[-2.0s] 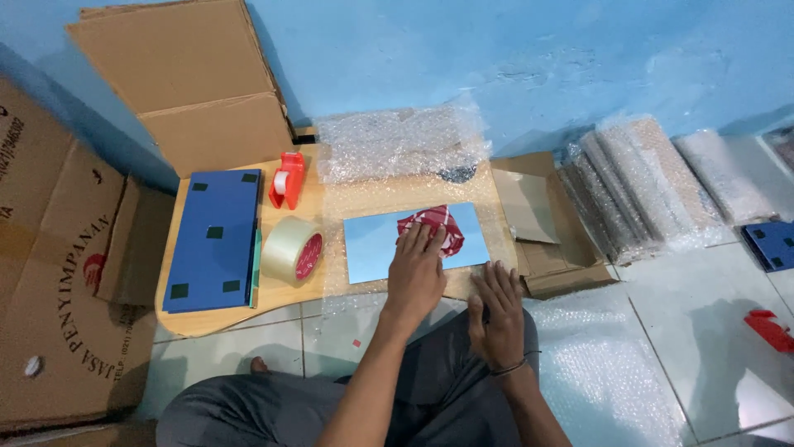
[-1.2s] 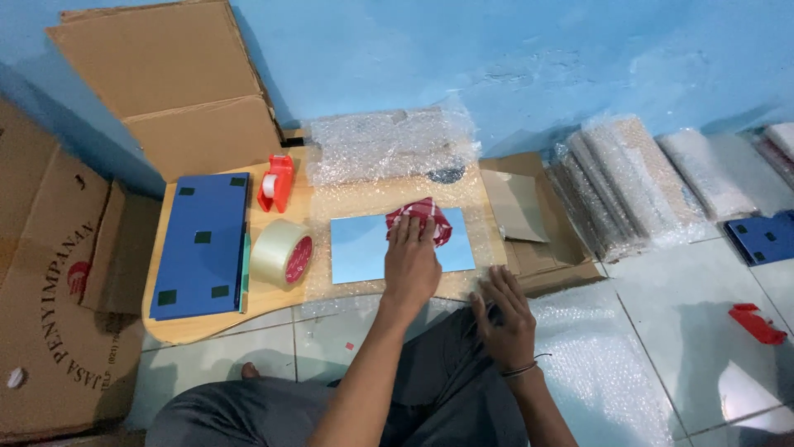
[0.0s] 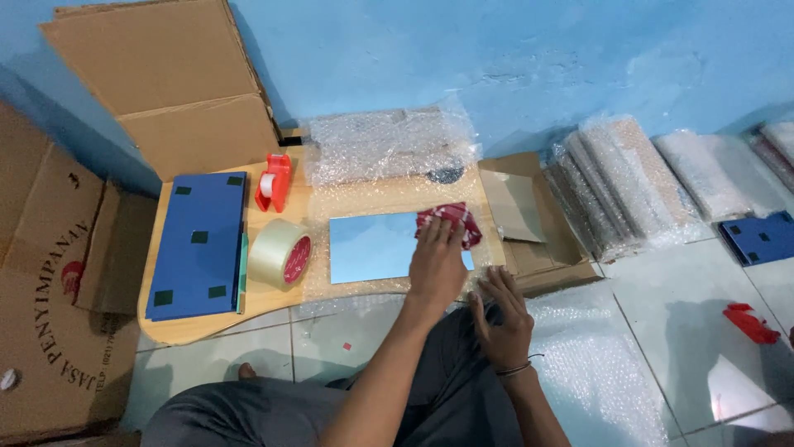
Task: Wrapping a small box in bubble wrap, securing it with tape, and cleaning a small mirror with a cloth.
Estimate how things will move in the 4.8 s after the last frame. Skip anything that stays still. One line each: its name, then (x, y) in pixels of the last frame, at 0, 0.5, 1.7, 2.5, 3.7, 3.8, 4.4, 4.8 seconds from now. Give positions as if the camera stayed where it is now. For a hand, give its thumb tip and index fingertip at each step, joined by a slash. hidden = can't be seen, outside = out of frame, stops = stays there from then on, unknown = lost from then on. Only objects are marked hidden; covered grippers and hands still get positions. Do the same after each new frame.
red and white patterned cloth: (448, 227) (441, 245) (401, 237) (407, 252) (375, 251) (363, 245) (391, 246) (353, 245)
left hand: (452, 256)/(458, 224) (441, 273)/(448, 242) (407, 271)/(410, 238) (412, 286)/(416, 252) (382, 282)/(386, 250) (370, 277)/(371, 245) (402, 279)/(400, 244) (361, 276)/(361, 245)

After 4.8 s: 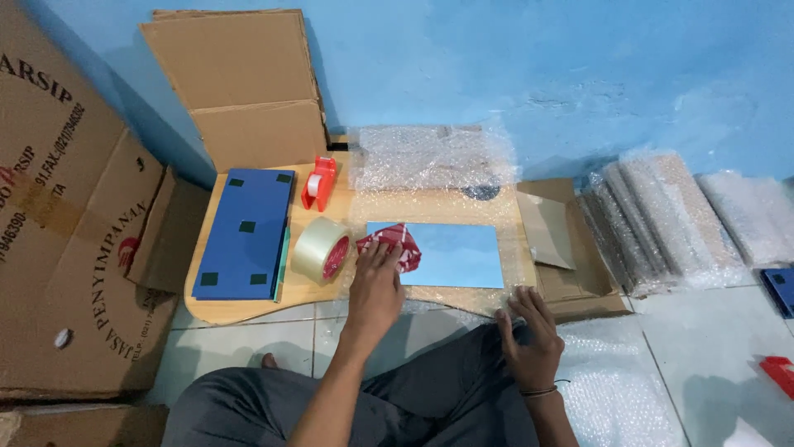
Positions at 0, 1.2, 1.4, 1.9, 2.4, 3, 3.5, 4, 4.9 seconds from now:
red and white patterned cloth: (390, 248) (395, 234) (418, 232) (413, 258) (438, 237) (412, 246) (473, 252) (443, 244) (453, 260)
left hand: (394, 279)/(397, 250) (404, 267)/(402, 234) (426, 264)/(427, 231) (420, 293)/(422, 259) (444, 267)/(446, 236) (419, 281)/(419, 246) (479, 281)/(481, 252) (448, 274)/(450, 243) (453, 293)/(460, 261)

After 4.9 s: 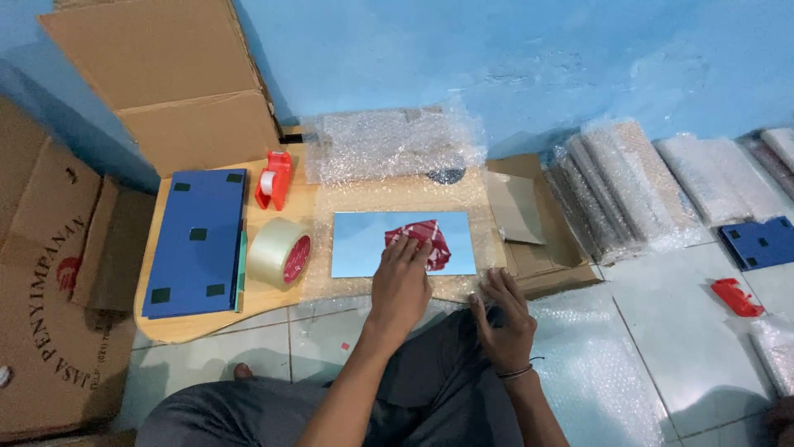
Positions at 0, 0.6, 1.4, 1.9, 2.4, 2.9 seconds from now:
red and white patterned cloth: (418, 245) (457, 250) (396, 222) (438, 257) (407, 228) (454, 253)
left hand: (422, 278)/(425, 245) (461, 285)/(466, 249) (400, 250)/(404, 220) (439, 282)/(447, 257) (411, 259)/(415, 228) (462, 290)/(465, 253)

